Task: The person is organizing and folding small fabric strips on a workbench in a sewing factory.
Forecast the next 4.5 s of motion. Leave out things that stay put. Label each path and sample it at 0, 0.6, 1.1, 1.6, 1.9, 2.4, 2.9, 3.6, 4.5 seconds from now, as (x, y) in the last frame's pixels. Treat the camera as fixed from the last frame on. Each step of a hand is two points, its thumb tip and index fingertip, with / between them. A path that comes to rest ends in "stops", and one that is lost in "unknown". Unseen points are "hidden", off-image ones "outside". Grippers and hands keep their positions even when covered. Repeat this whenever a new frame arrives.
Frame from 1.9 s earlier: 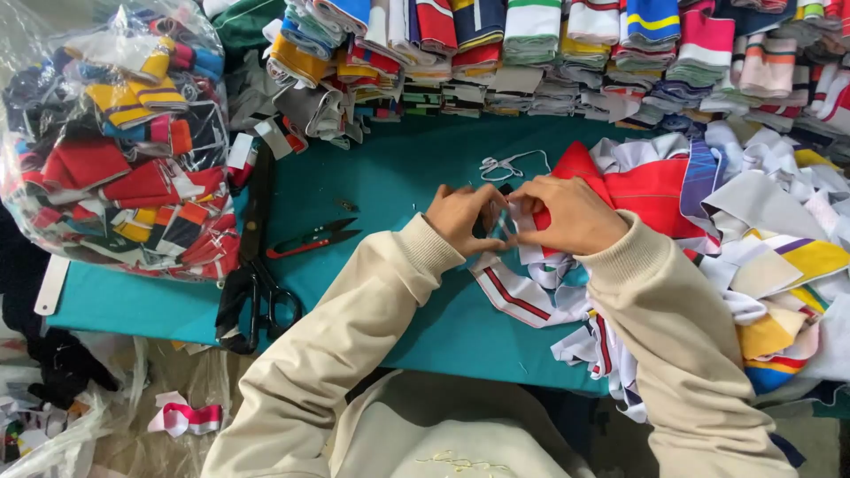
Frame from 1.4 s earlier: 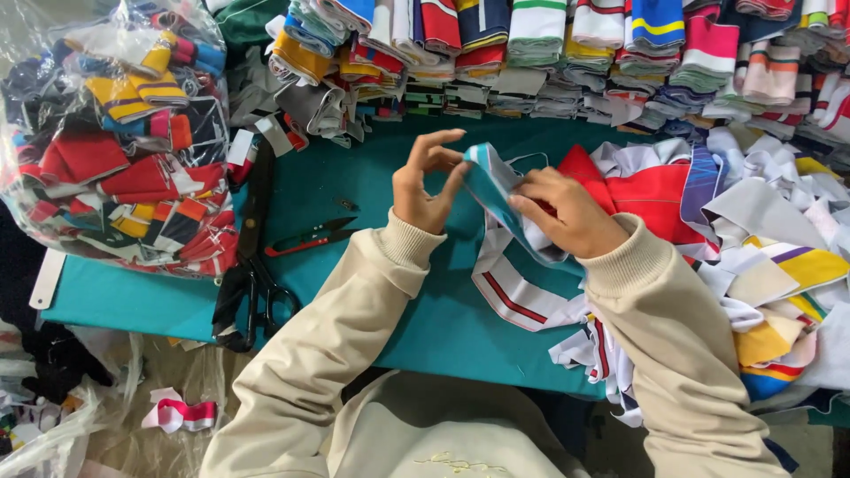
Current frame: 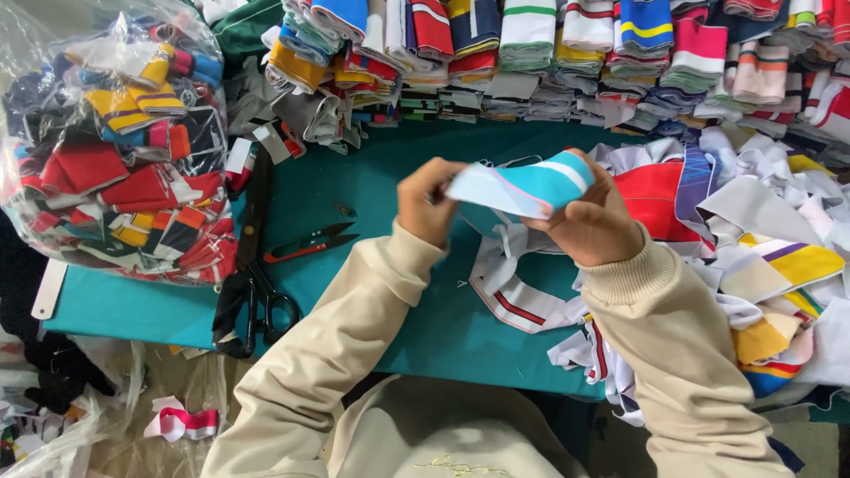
turquoise fabric strip with white stripes: (526, 186) (534, 180) (468, 209) (462, 192) (482, 196) (482, 195) (486, 192) (481, 195) (562, 213)
left hand: (474, 175)/(475, 172) (469, 187)/(488, 179) (475, 177)/(474, 182) (471, 170)/(472, 168) (503, 209)/(502, 214) (494, 210)/(481, 204) (472, 171)/(520, 225) (465, 164)/(458, 200) (461, 199)/(469, 193)
right hand: (568, 214)/(567, 167) (529, 217)/(532, 193) (464, 259)/(470, 258) (483, 220)/(482, 195) (499, 197)/(494, 189) (496, 208)/(495, 190) (516, 191)/(520, 203) (516, 185)/(519, 186) (613, 138)/(616, 143)

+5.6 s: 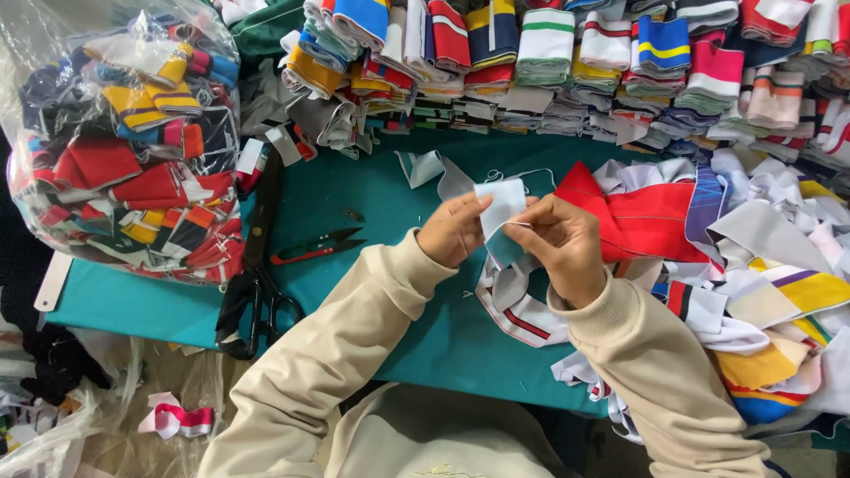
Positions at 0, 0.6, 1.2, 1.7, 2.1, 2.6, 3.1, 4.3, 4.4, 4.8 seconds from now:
turquoise fabric strip with white stripes: (499, 215) (499, 188) (489, 191) (491, 187) (486, 189) (482, 198) (494, 202) (492, 197) (491, 194) (500, 199)
left hand: (492, 194)/(505, 191) (499, 208)/(507, 186) (492, 202)/(489, 178) (495, 216)/(490, 169) (495, 192)/(491, 156) (487, 197)/(491, 176) (487, 186)/(504, 183) (483, 192)/(493, 177) (486, 191)/(495, 175) (484, 199)/(497, 188)
right hand: (506, 227)/(518, 225) (508, 206)/(522, 203) (513, 207)/(525, 194) (506, 213)/(519, 196) (532, 195)/(537, 183) (498, 231)/(489, 228) (510, 208)/(506, 205) (508, 219)/(503, 217) (514, 217)/(509, 215) (531, 201)/(528, 197)

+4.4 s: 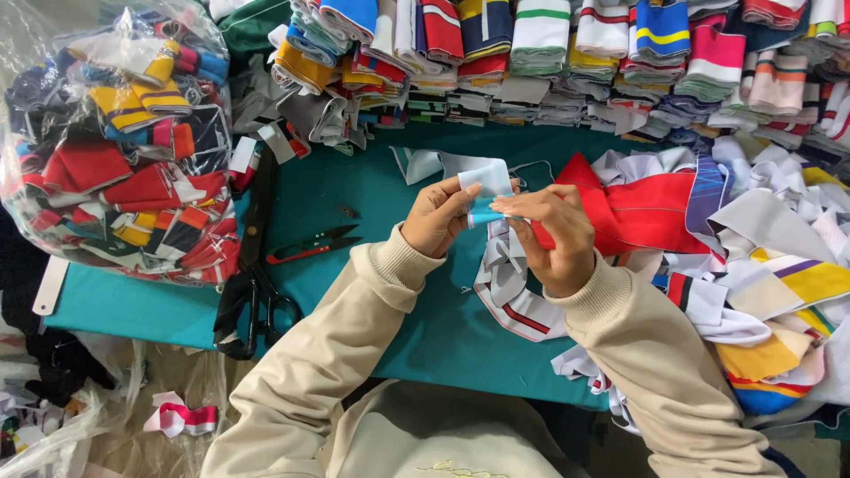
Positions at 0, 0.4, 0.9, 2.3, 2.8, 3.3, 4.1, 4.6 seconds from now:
left hand: (479, 188)/(489, 171) (479, 196)/(492, 185) (479, 192)/(487, 175) (472, 188)/(483, 179) (499, 195)/(507, 202) (472, 184)/(476, 163) (478, 178)/(495, 169) (492, 198)/(499, 177)
right hand: (508, 215)/(502, 213) (525, 198)/(522, 194) (522, 190)/(521, 182) (504, 215)/(497, 212) (514, 195)/(510, 190) (513, 197)/(507, 184) (498, 218)/(491, 213) (502, 205)/(502, 187)

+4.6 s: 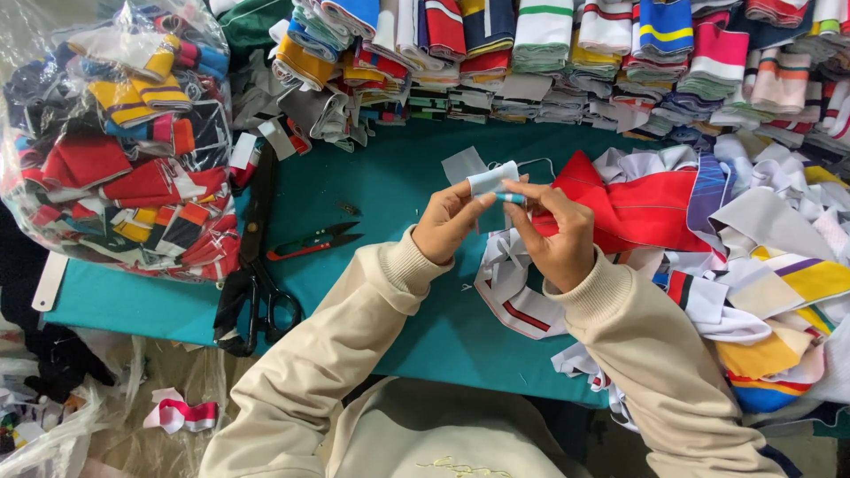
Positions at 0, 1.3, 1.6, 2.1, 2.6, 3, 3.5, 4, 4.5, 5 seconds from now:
turquoise fabric strip with white stripes: (494, 186) (480, 192) (498, 194) (475, 179) (488, 191) (486, 188) (504, 183) (475, 177) (488, 184) (502, 190)
left hand: (494, 196)/(502, 175) (489, 175)/(496, 171) (475, 188)/(495, 183) (468, 176)/(477, 155) (478, 189)/(492, 176) (482, 180)/(498, 163) (495, 196)/(501, 166) (464, 181)/(462, 148) (481, 194)/(483, 161) (481, 198)/(494, 173)
right hand: (504, 203)/(505, 185) (501, 215)/(490, 211) (512, 197)/(506, 188) (501, 207)/(513, 157) (497, 216)/(480, 212) (503, 217)/(496, 212) (509, 202)/(511, 184) (489, 220)/(495, 170) (492, 220)/(478, 221) (517, 202)/(512, 194)

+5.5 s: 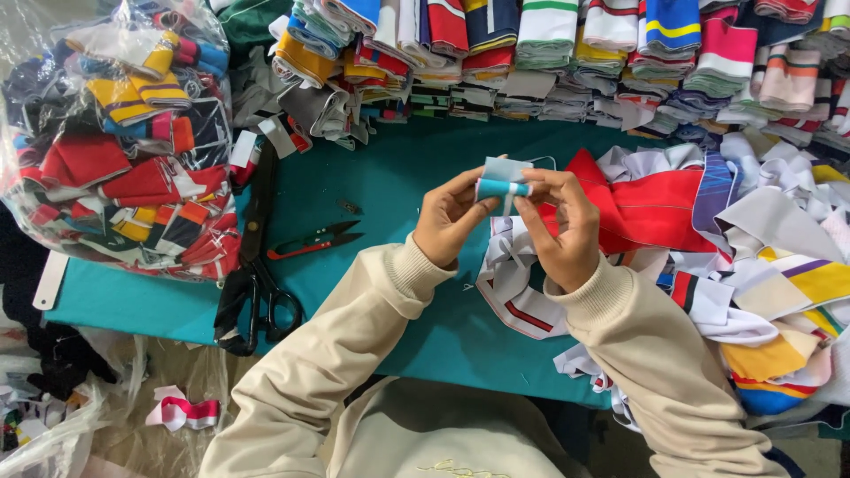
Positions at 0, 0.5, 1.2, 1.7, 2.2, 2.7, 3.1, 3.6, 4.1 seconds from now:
turquoise fabric strip with white stripes: (503, 185) (497, 188) (514, 177) (504, 194) (501, 202) (617, 45) (605, 25) stops
left hand: (499, 200)/(499, 164) (488, 190)/(494, 168) (506, 203)/(507, 171) (487, 204)/(485, 198) (486, 199)/(499, 186) (484, 179)/(464, 138) (469, 176)/(456, 143) (471, 178)/(469, 157) (514, 235)/(506, 231)
right hand: (519, 196)/(524, 175) (518, 191)/(528, 172) (531, 188)/(532, 182) (505, 201)/(510, 179) (505, 203)/(510, 193) (650, 11)/(650, 18) (615, 6)/outside (604, 79)/(619, 14) (550, 226)/(552, 191)

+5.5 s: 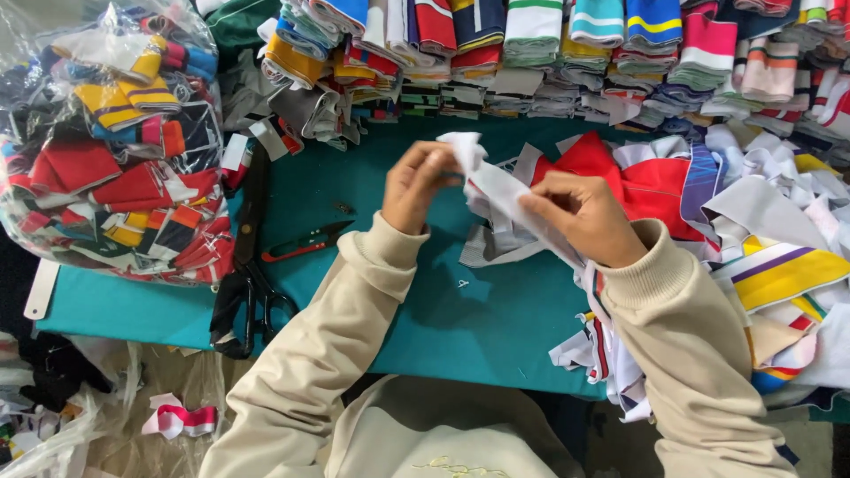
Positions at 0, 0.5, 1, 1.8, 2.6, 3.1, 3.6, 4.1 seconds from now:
white fabric strip with red and black stripe: (502, 199) (512, 184) (478, 190) (518, 198) (474, 203) stops
left hand: (440, 150)/(457, 148) (531, 253)/(533, 220) (443, 154)/(447, 147) (504, 220)/(518, 212) (474, 158)/(487, 158) (464, 168)/(477, 167) (451, 170)/(468, 163) (460, 169)/(477, 159)
right hand: (515, 199)/(519, 213) (536, 183)/(528, 162) (502, 237)/(498, 201) (547, 163)/(542, 157) (483, 228)/(462, 227) (481, 203)/(477, 208) (512, 181)/(498, 165) (486, 221)/(474, 228)

